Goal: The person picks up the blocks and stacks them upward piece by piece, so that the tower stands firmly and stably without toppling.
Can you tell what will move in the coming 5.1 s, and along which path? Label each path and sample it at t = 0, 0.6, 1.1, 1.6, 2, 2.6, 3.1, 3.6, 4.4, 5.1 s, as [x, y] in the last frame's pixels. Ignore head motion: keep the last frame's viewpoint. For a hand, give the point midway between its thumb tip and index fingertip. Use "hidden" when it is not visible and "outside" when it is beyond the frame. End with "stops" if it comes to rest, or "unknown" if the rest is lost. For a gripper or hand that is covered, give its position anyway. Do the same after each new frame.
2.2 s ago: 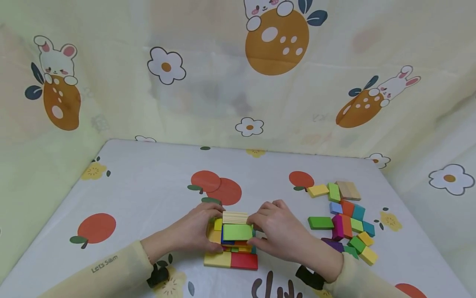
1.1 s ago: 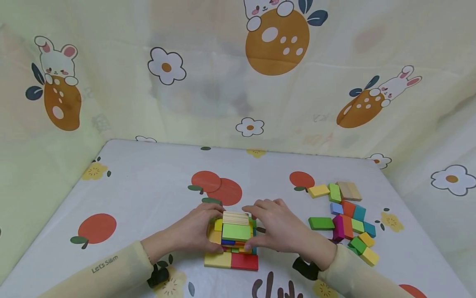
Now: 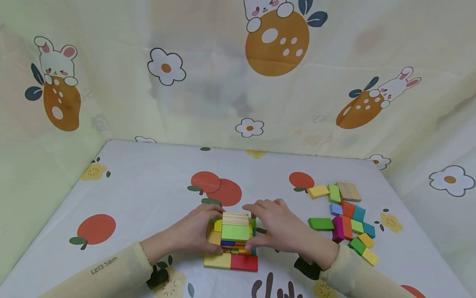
yellow block: [318, 192] [316, 192] [302, 202] [301, 205] [299, 205] [243, 213] [236, 216] stops
right hand: [253, 224] [324, 189] [307, 201] [310, 211] [309, 209] [261, 214] [253, 218] [253, 220] [282, 190] [338, 196]

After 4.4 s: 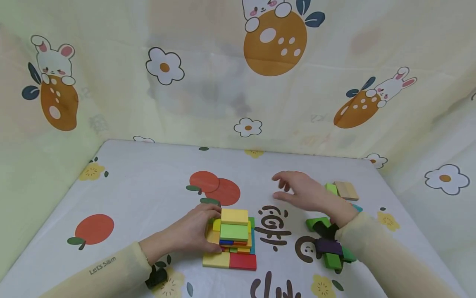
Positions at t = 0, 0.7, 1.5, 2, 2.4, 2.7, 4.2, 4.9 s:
light green block: [332, 189] [330, 189] [304, 199] [301, 203] [296, 200] [266, 206] [235, 230] [236, 229]
right hand: [281, 189] [336, 195] [317, 202] [315, 206] [309, 200] [284, 209] [249, 222] [248, 224]

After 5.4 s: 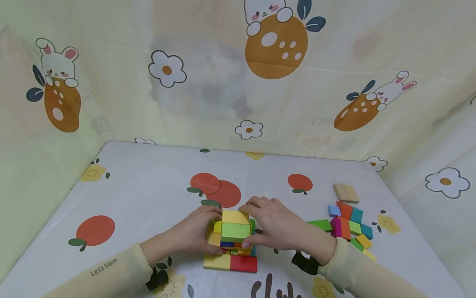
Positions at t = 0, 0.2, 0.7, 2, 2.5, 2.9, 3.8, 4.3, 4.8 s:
green rectangular block: [321, 225] [321, 225] [321, 225] [268, 208] [237, 213] stops
right hand: [249, 226] [250, 223] [308, 208] [283, 211] [253, 213] [252, 216] [269, 207] [325, 238] [342, 250]

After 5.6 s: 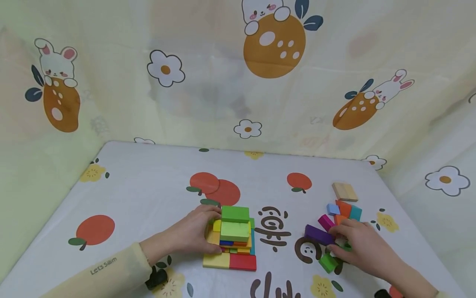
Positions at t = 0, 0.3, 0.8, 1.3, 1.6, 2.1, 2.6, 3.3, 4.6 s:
dark purple block: [320, 235] [273, 224] [237, 228] stops
magenta block: [327, 223] [327, 223] [327, 223] [327, 223] [327, 223] [327, 223] [327, 223] [327, 223] [323, 232]
right hand: [331, 241] [292, 228] [257, 229] [255, 229] [254, 227] [242, 219] [242, 220] [244, 215] [335, 232]

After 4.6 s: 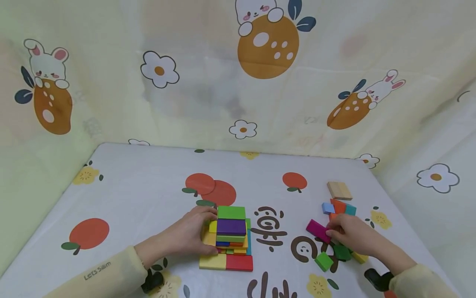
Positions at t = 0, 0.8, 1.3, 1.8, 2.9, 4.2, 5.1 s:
orange block: [333, 218] [338, 224] [332, 228] [337, 220] [235, 207] [231, 210] [231, 209]
magenta block: [318, 231] [313, 225] [313, 225] [313, 225] hidden hidden [307, 224]
right hand: [330, 231] [342, 224] [339, 224] [346, 220] [253, 210] [250, 211] [319, 228]

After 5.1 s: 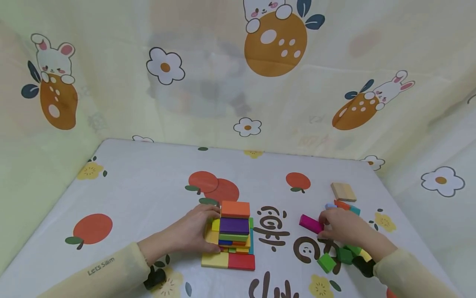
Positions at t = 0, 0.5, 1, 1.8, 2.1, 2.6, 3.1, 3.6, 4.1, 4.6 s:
magenta block: [311, 224] [302, 232] [283, 209] [235, 222] stops
left hand: [229, 232] [229, 232] [229, 232] [229, 232] [229, 232] [229, 232] [230, 232] [235, 217] [240, 213] [240, 213]
right hand: [323, 229] [314, 234] [299, 215] [255, 223] [255, 222] [246, 215] stops

